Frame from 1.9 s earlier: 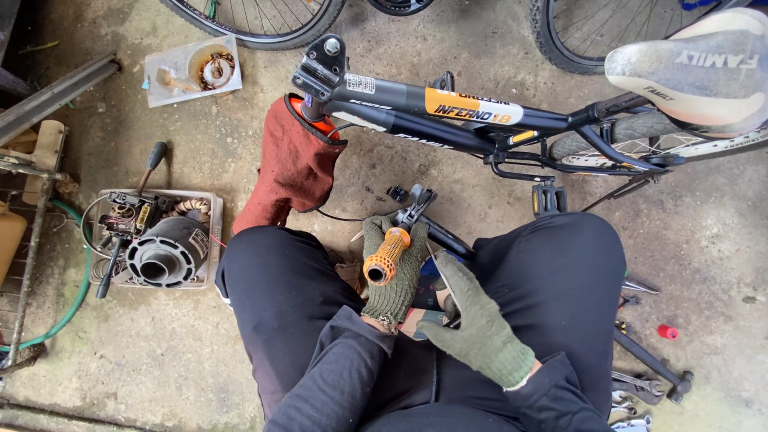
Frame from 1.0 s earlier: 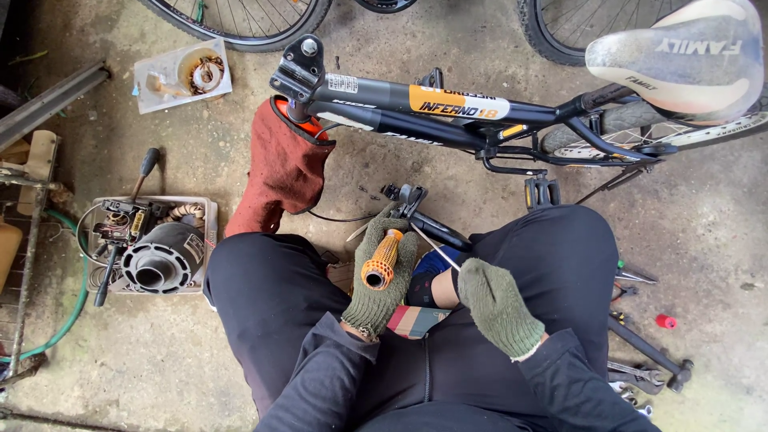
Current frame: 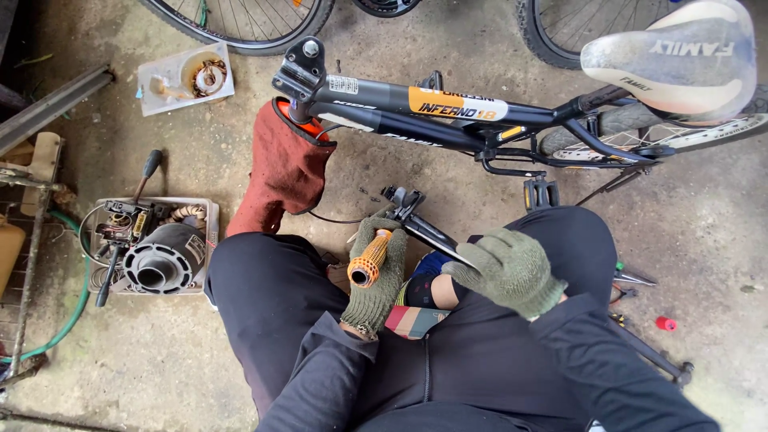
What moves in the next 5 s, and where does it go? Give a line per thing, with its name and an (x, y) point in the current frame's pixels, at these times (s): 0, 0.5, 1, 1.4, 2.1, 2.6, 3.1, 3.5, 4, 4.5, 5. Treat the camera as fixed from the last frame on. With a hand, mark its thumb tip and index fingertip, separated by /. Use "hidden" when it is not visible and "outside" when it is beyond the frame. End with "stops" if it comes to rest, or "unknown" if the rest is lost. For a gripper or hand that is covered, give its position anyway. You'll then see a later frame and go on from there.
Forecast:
black handlebar with orange grip and brake lever: (378, 245) (378, 244) (375, 244) (380, 242) (384, 248) (382, 242) (374, 241) (375, 238) (381, 242) (388, 241) (405, 246)
left hand: (404, 234)/(398, 229) (396, 226)/(390, 224) (397, 238)/(397, 229) (402, 240)/(401, 232) (407, 243)/(396, 211) (404, 238)/(397, 208) (397, 239)/(390, 210) (396, 235)/(389, 209) (413, 239)/(401, 217) (409, 241)/(403, 211) (422, 264)/(399, 234)
right hand: (454, 254)/(463, 239) (465, 259)/(452, 250) (455, 253)/(450, 240) (460, 254)/(447, 248) (445, 301)/(450, 249) (432, 327)/(427, 298) (492, 252)/(464, 255) (480, 229)/(460, 222) (444, 272)/(438, 249) (439, 260)/(430, 264) (447, 263)/(442, 241)

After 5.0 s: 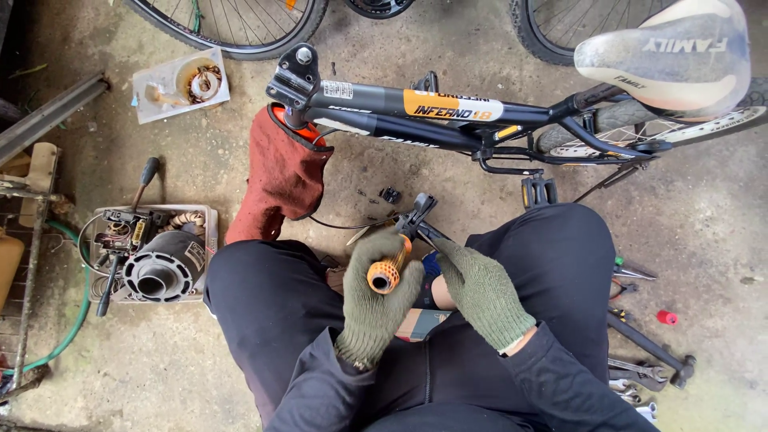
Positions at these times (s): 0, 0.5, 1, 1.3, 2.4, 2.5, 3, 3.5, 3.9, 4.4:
black handlebar with orange grip and brake lever: (400, 251) (385, 277) (400, 272) (401, 261) (413, 261) (412, 260) (415, 261) (412, 264) (404, 261) (393, 249)
long silver hex key: (436, 247) (428, 253) (497, 217) (503, 193) (463, 225) (479, 210) (481, 186) (464, 190) (449, 197) (433, 223)
left hand: (418, 268)/(393, 238) (419, 282)/(403, 280) (420, 266)/(412, 260) (417, 264)/(414, 249) (414, 237)/(417, 234) (417, 253)/(415, 241) (419, 257)/(416, 240) (413, 236)/(425, 236) (410, 224)/(411, 248) (406, 236)/(406, 231)
right hand: (443, 266)/(438, 244) (441, 258)/(424, 258) (483, 231)/(476, 244) (478, 200)/(470, 216) (447, 223)/(438, 237) (454, 216)/(446, 234) (477, 195)/(451, 195) (455, 183)/(473, 173) (454, 196)/(468, 166) (437, 227)/(436, 205)

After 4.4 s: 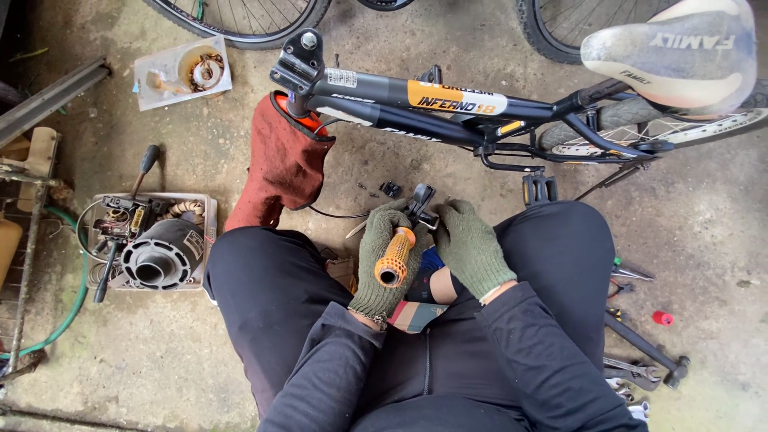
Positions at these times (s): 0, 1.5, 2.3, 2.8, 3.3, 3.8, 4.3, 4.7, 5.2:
black handlebar with orange grip and brake lever: (401, 244) (417, 246) (422, 246) (418, 236) (418, 262) (418, 265) (412, 262) (410, 260) (422, 272)
long silver hex key: (439, 220) (494, 217) (545, 187) (477, 190) (490, 140) (473, 134) (461, 148) (466, 145) (478, 148)
left hand: (415, 231)/(415, 226) (449, 245)/(418, 212) (452, 276)/(421, 195) (442, 265)/(427, 183) (452, 272)/(434, 263) (453, 271)/(433, 267) (420, 230)/(413, 194) (427, 241)/(416, 193) (432, 351)/(426, 218)
right hand: (444, 224)/(443, 202) (446, 246)/(457, 229) (484, 205)/(484, 192) (445, 209)/(446, 207) (453, 176)/(452, 156) (449, 169)/(437, 168) (433, 184)/(429, 176) (438, 188)/(432, 177) (434, 193)/(434, 180)

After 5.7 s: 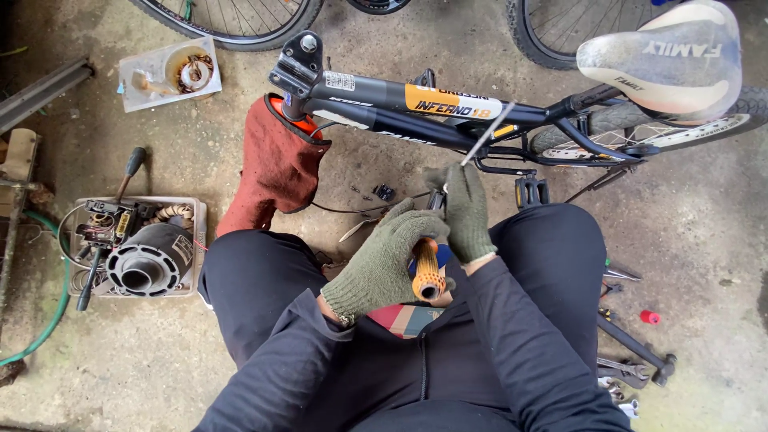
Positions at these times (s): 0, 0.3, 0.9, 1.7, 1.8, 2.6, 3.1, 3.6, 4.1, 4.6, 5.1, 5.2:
black handlebar with orange grip and brake lever: (426, 253) (406, 235) (404, 256) (480, 247) (480, 246) (443, 264) (407, 244) (413, 247) stops
long silver hex key: (480, 144) (495, 173) (478, 193) (484, 173) (487, 172) (487, 169) (462, 176) (456, 183) (439, 212) (445, 182) stops
left hand: (450, 279)/(446, 220) (426, 233)/(430, 209) (425, 277)/(422, 218) (513, 296)/(541, 274) (513, 298)/(541, 275) (471, 263)/(474, 216) (423, 269)/(403, 192) (427, 279)/(396, 196) (435, 255)/(402, 178) (440, 240)/(430, 185) (440, 252)/(415, 187) (439, 256)/(411, 188)
right hand: (455, 166)/(454, 166) (460, 192)/(454, 198) (440, 209)/(442, 198) (466, 202)/(462, 218) (468, 200)/(462, 213) (467, 193)/(460, 186) (433, 207)/(432, 202) (425, 214)/(428, 206) (427, 230)/(419, 212) (425, 209)/(430, 197) (441, 219)/(440, 209) (438, 220)/(440, 209)

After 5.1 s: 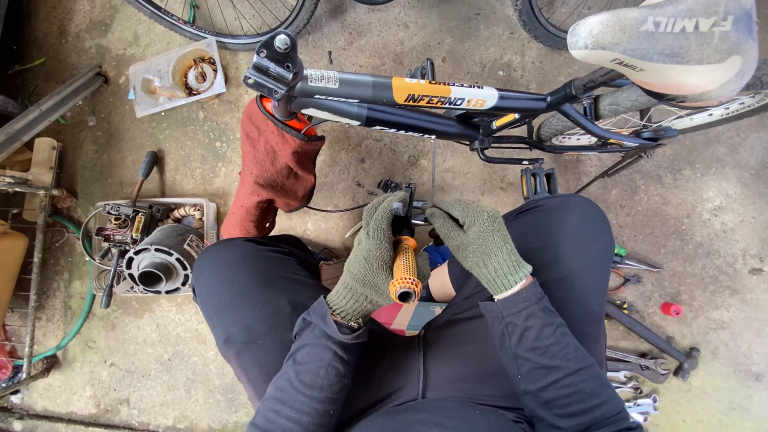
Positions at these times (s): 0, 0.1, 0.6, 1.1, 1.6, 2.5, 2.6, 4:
black handlebar with orange grip and brake lever: (404, 251) (404, 249) (403, 252) (409, 251) (394, 247) (384, 250) stops
long silver hex key: (432, 182) (434, 181) (432, 180) (445, 183) (439, 203) (460, 202) (472, 194) (447, 205)
left hand: (431, 254)/(401, 186) (430, 257)/(398, 188) (415, 254)/(395, 190) (422, 249)/(413, 209) (406, 253)/(402, 194) (414, 253)/(410, 223) (407, 245)/(407, 215) (412, 250)/(409, 227)
right hand: (434, 218)/(433, 207) (432, 219)/(434, 208) (434, 211)/(425, 206) (454, 203)/(430, 205) (437, 214)/(422, 217) (448, 213)/(439, 216) (442, 215)/(440, 215) (430, 228)/(431, 217)

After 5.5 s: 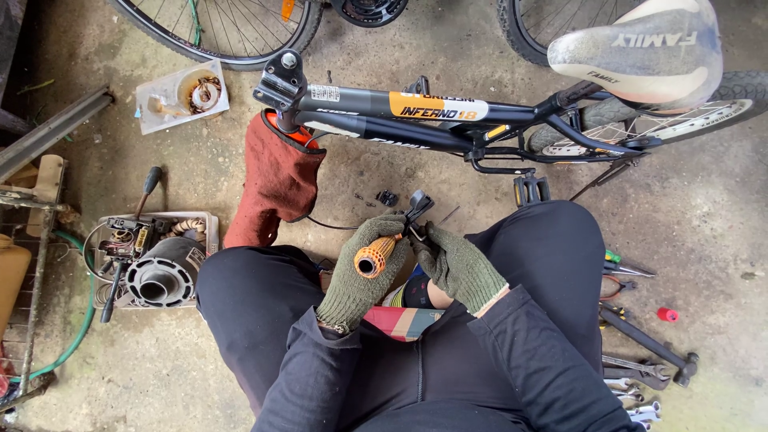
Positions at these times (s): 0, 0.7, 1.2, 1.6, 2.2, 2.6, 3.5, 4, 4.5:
long silver hex key: (442, 222) (465, 217) (422, 239) (427, 242) (435, 227) (447, 227) (421, 245) (465, 203) (448, 225)
left hand: (405, 253)/(401, 231) (401, 246)/(396, 222) (407, 247)/(397, 224) (409, 251)/(400, 228) (411, 256)/(401, 232) (406, 252)/(385, 207) (409, 253)/(397, 224) stops
right hand: (440, 235)/(423, 232) (429, 234)/(430, 230) (428, 251)/(421, 230) (427, 250)/(420, 231) (436, 237)/(425, 235) (444, 233)/(428, 232) (421, 255)/(416, 235) (433, 232)/(431, 226) (444, 250)/(433, 236)

